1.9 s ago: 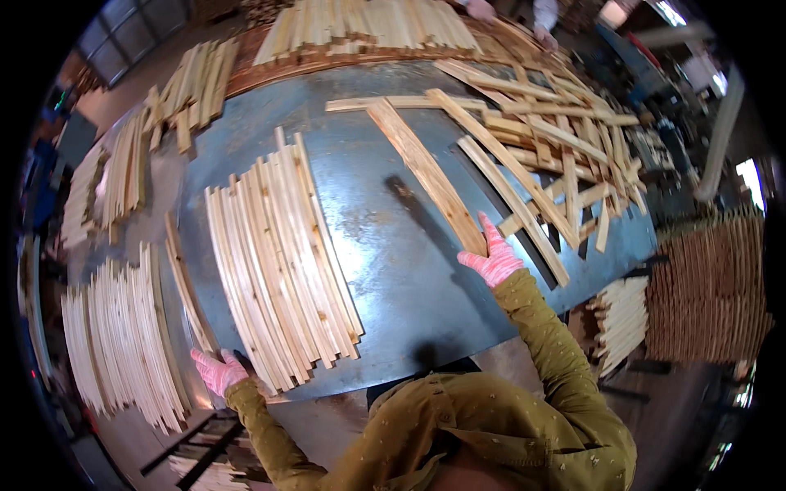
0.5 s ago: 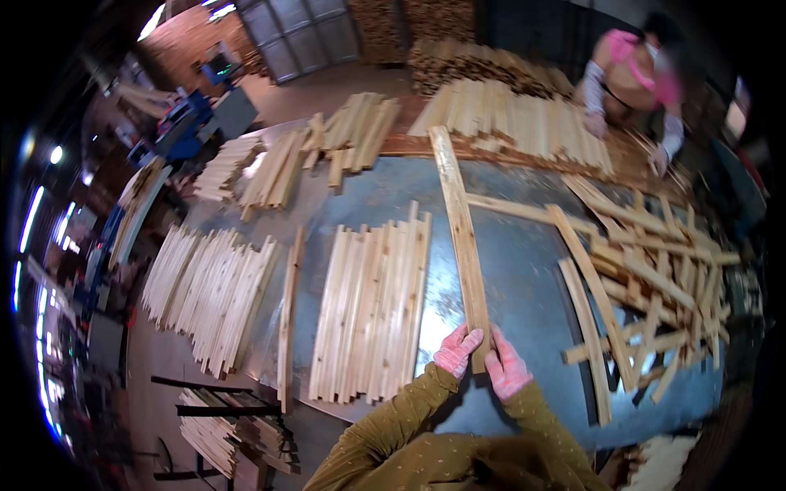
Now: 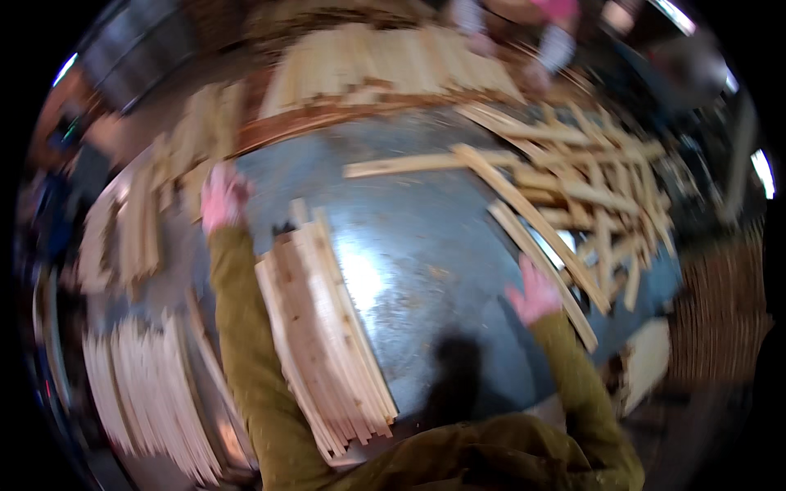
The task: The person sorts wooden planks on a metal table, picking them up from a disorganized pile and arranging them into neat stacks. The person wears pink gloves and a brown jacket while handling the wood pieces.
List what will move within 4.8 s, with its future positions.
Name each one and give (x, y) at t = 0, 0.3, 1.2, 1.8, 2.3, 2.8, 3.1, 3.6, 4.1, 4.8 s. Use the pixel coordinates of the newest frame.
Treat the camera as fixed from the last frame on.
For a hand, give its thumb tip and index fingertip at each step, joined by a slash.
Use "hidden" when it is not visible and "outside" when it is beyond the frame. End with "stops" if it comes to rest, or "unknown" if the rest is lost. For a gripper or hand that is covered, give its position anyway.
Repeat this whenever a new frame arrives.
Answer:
short pale wooden plank: (547, 270) (526, 257) (450, 276) (418, 282) (402, 258) (428, 282) (419, 301) (424, 326) (552, 298) (648, 369)
long wooden plank: (537, 221) (537, 221) (463, 293) (438, 304) (435, 291) (478, 275) (471, 287) (478, 282) (478, 282) (429, 270)
light wooden plank: (427, 162) (427, 162) (433, 165) (424, 172) (444, 174) (465, 246) (461, 253) (460, 250) (460, 250) (435, 273)
left hand: (239, 166)/(252, 174) (467, 313)/(470, 312) (484, 296)/(482, 296) (422, 281)/(425, 271) (427, 264)/(418, 266) (420, 284)/(431, 275) (407, 300)/(412, 283) (388, 332)/(370, 275) (543, 319)/(533, 315) (459, 283)/(430, 283)
right hand: (512, 296)/(531, 263) (523, 278)/(538, 254) (488, 181)/(487, 152) (478, 187)/(477, 160) (474, 207)/(483, 206) (495, 303)/(486, 286) (482, 312)/(480, 289) (538, 336)/(524, 314) (533, 376)/(532, 355) (637, 373)/(635, 378)

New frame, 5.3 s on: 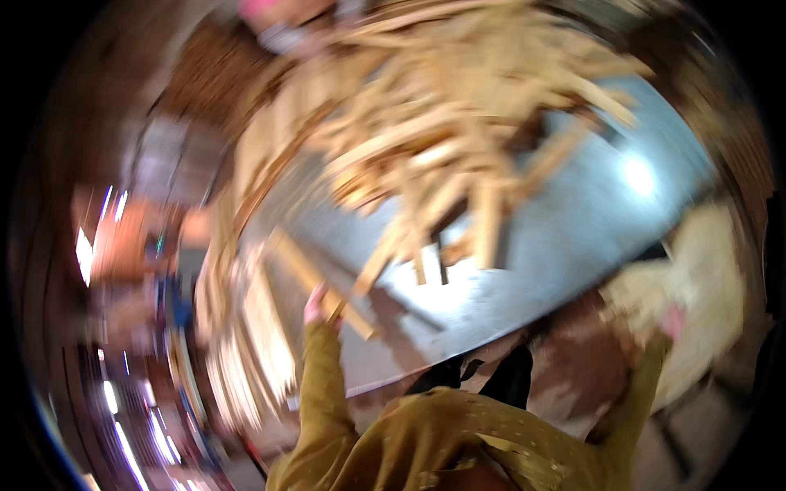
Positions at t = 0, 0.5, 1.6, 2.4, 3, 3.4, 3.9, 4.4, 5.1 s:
long wooden plank: (322, 285) (334, 286) (675, 348) (652, 356) hidden hidden hidden hidden hidden
light wooden plank: (316, 277) (326, 278) (328, 250) (325, 263) (292, 313) (295, 311) (296, 286) (276, 269) (296, 272)
bundle of wooden slats: (264, 331) (264, 331) (264, 331) (264, 331) (264, 331) (265, 326) (274, 315) (259, 305) (278, 298)
left hand: (326, 286)/(333, 280) (343, 323)/(366, 300) (357, 283)/(364, 288) (353, 315)/(354, 316) (315, 343)/(300, 334) (267, 330)/(267, 334) (281, 317)/(275, 317) (257, 299)/(261, 295) (281, 315)/(281, 310)
right hand: (693, 316)/(702, 310) (367, 294)/(363, 283) (666, 348)/(670, 356) (673, 331)/(685, 322) (322, 318)/(329, 305) (289, 291)/(304, 273) (298, 264)/(303, 255) (273, 258)/(279, 247) (296, 289)/(305, 257)

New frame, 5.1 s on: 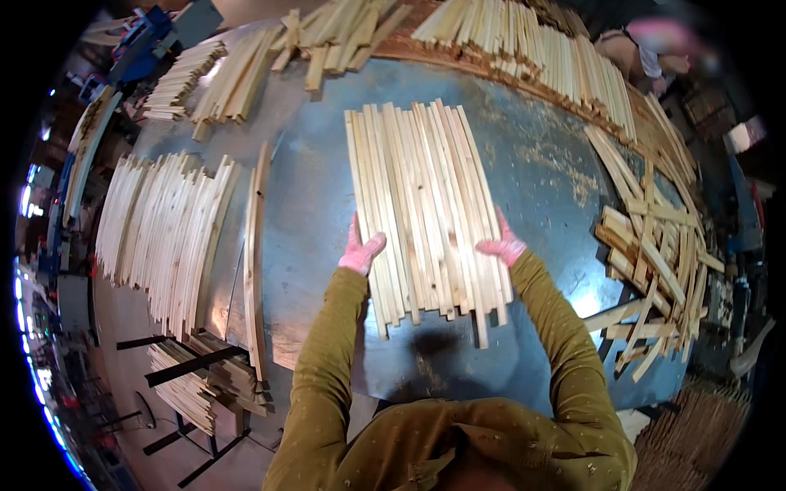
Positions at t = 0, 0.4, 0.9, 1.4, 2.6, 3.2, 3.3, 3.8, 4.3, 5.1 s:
light wooden plank: (490, 215) (491, 260) (477, 255) (450, 260) hidden hidden hidden hidden hidden hidden
bundle of wooden slats: (424, 215) (421, 262) (384, 248) (363, 254) (305, 235) (289, 246) stops
narrow pale wooden slat: hidden hidden hidden hidden (240, 220) (280, 222) (270, 232) (350, 266) (360, 265) (402, 273)
flat tan wooden slat: hidden hidden hidden hidden (341, 262) (307, 263) (336, 260) (374, 264) (373, 263) (406, 270)
left hand: (381, 230)/(359, 209) (373, 287)/(359, 270) (340, 300)/(317, 271) (324, 278)/(294, 244) (228, 245)/(215, 223) (272, 292)/(263, 265) (276, 295)/(274, 274) (295, 296)/(286, 286) (224, 308)/(210, 299) (227, 246)/(214, 249)
right hand: (482, 242)/(498, 202) (472, 310)/(482, 271) (461, 309)/(463, 260) (437, 291)/(440, 250) (363, 301)/(376, 269) (282, 255)/(297, 228) (315, 250)/(329, 231) (360, 242)/(396, 234) (358, 236)/(392, 216) (392, 269)/(398, 251)

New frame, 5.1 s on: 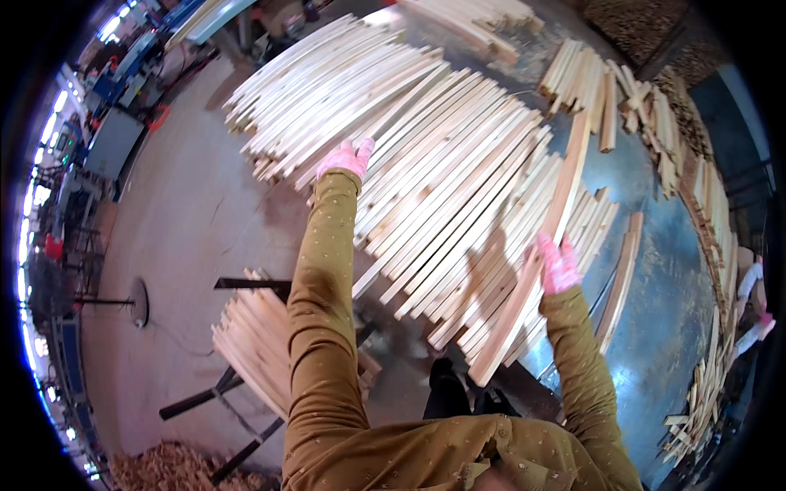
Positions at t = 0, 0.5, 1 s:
narrow pale wooden slat: (544, 245) (552, 247) (519, 185)
flat tan wooden slat: (548, 245) (554, 247) (519, 184)
left hand: (374, 143)/(349, 143) (483, 263)/(460, 211) (380, 300)/(340, 256)
right hand: (543, 235)/(545, 226) (533, 239)/(544, 224) (491, 185)/(490, 168)

